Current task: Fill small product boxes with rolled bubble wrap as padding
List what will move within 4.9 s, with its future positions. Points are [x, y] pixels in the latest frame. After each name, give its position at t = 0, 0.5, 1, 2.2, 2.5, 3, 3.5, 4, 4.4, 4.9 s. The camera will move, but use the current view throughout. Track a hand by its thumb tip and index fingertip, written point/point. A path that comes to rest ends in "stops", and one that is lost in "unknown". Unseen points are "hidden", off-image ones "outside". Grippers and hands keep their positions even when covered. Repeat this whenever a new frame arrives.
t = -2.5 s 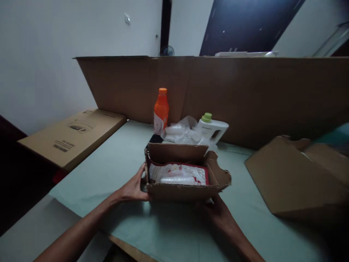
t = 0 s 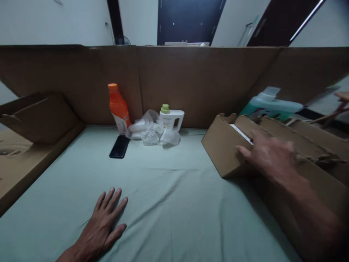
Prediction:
cardboard box with white carton: [233, 147] [185, 180] [173, 175] [163, 162] [159, 161] [161, 150] [164, 148] stops
narrow bubble wrap strip: [170, 138] [170, 138] [170, 138] [239, 144] [236, 192] [230, 188] [237, 201] [166, 220] [163, 215] [163, 215]
left hand: [122, 222]/[128, 199] [135, 218]/[125, 187] [147, 201]/[147, 183] [143, 179]/[142, 170] [139, 181]/[137, 167] [143, 167]/[140, 157] [138, 206]/[137, 189] [129, 208]/[122, 189] [141, 167]/[134, 151] [142, 168]/[137, 150]
right hand: [232, 142]/[241, 139] [230, 213]/[221, 202] [203, 190]/[193, 187] [258, 178]/[263, 170] [265, 228]/[265, 215] [183, 174]/[182, 161] [220, 197]/[211, 192] [169, 250]/[163, 224] [186, 169]/[188, 158] [189, 155]/[193, 140]

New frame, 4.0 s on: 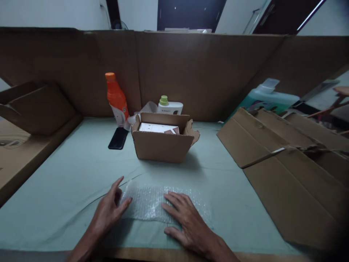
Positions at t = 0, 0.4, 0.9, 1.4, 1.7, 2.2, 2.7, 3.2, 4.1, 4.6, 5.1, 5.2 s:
cardboard box with white carton: [162, 140] [163, 140] [162, 137] [158, 133] stops
narrow bubble wrap strip: [164, 204] [161, 199] [161, 199] [161, 199] [150, 200] [160, 205] [169, 214] [154, 224] [150, 197] [151, 197] [148, 210] [154, 215]
left hand: [129, 194]/[122, 178] [140, 157]/[133, 142] [141, 158]/[136, 141] [134, 167]/[130, 150] [125, 198]/[124, 193] [124, 202]/[124, 182] [146, 171]/[154, 156] [140, 243]/[148, 227] [141, 216]/[142, 199] [141, 207]/[141, 191] [146, 213]/[136, 186] [152, 220]/[145, 186]
right hand: [166, 230]/[160, 208] [184, 159]/[185, 149] [186, 145]/[190, 131] [169, 137]/[174, 129] [169, 197]/[166, 182] [196, 199]/[196, 191] [184, 254]/[187, 214] outside/[170, 238] [162, 222]/[156, 213] [160, 216]/[155, 206] [160, 217]/[159, 194] [162, 221]/[160, 191]

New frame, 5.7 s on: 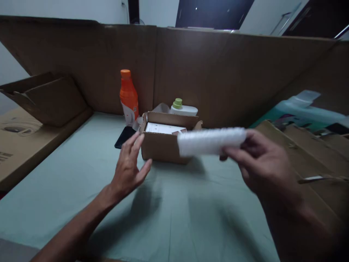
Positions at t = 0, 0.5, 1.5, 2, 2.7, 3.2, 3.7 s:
cardboard box with white carton: [166, 138] [172, 140] [193, 152] [118, 176] [5, 153] outside outside
narrow bubble wrap strip: [212, 141] [193, 132] [210, 147] [145, 157] [48, 115] hidden hidden
left hand: [150, 160]/[147, 136] [149, 142]/[154, 127] [156, 167]/[154, 147] [83, 224]/[71, 194] [8, 189]/outside outside [40, 169]/[18, 162]
right hand: [216, 148]/[219, 143] [195, 133]/[201, 135] [202, 165]/[209, 173] [146, 184]/[147, 168] [97, 165]/[99, 144] [138, 185]/[138, 177] [138, 189]/[134, 182]

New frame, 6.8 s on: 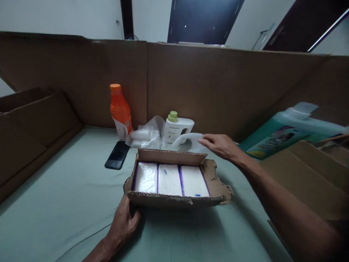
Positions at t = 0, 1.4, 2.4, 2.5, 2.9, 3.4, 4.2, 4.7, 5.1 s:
wide bubble wrap sheet: [190, 142] [225, 205] [164, 249] [158, 247] outside outside outside outside outside
right hand: [199, 142]/[204, 147] [234, 231]/[227, 224] [192, 255]/[189, 225] outside [199, 202]/[200, 184] [193, 211]/[192, 193] outside outside/[187, 250] outside/[176, 256]

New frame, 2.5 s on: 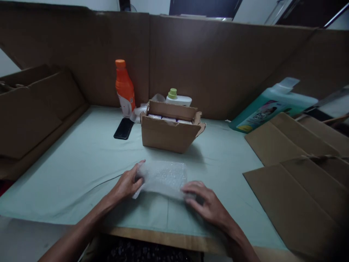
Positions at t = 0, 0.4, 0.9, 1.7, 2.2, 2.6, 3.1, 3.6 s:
wide bubble wrap sheet: [162, 180] [160, 196] [160, 196] [157, 195] [160, 195] [158, 191] [157, 192] [166, 194]
left hand: [141, 180]/[145, 162] [145, 145]/[136, 128] [143, 170]/[144, 152] [135, 242]/[146, 200] [135, 192]/[138, 180] [140, 192]/[145, 178] [133, 188]/[130, 176] [136, 194]/[137, 174]
right hand: [185, 198]/[179, 188] [192, 155]/[195, 145] [187, 161]/[187, 150] [188, 222]/[174, 218] [182, 201]/[182, 185] [175, 198]/[174, 184] [180, 190]/[184, 181] [186, 201]/[189, 180]

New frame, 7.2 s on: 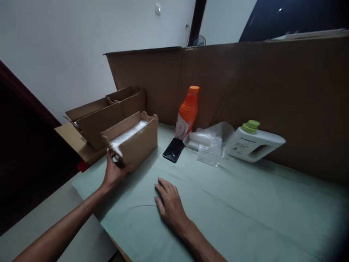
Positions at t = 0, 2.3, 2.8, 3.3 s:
cardboard box with purple-edged white packs: [134, 140] [153, 122] stops
cardboard box with snack bag: hidden outside [304, 241] [262, 204]
left hand: [134, 158]/[114, 143] [165, 220]/[168, 196] [210, 254]/[207, 208] [199, 197]/[204, 173]

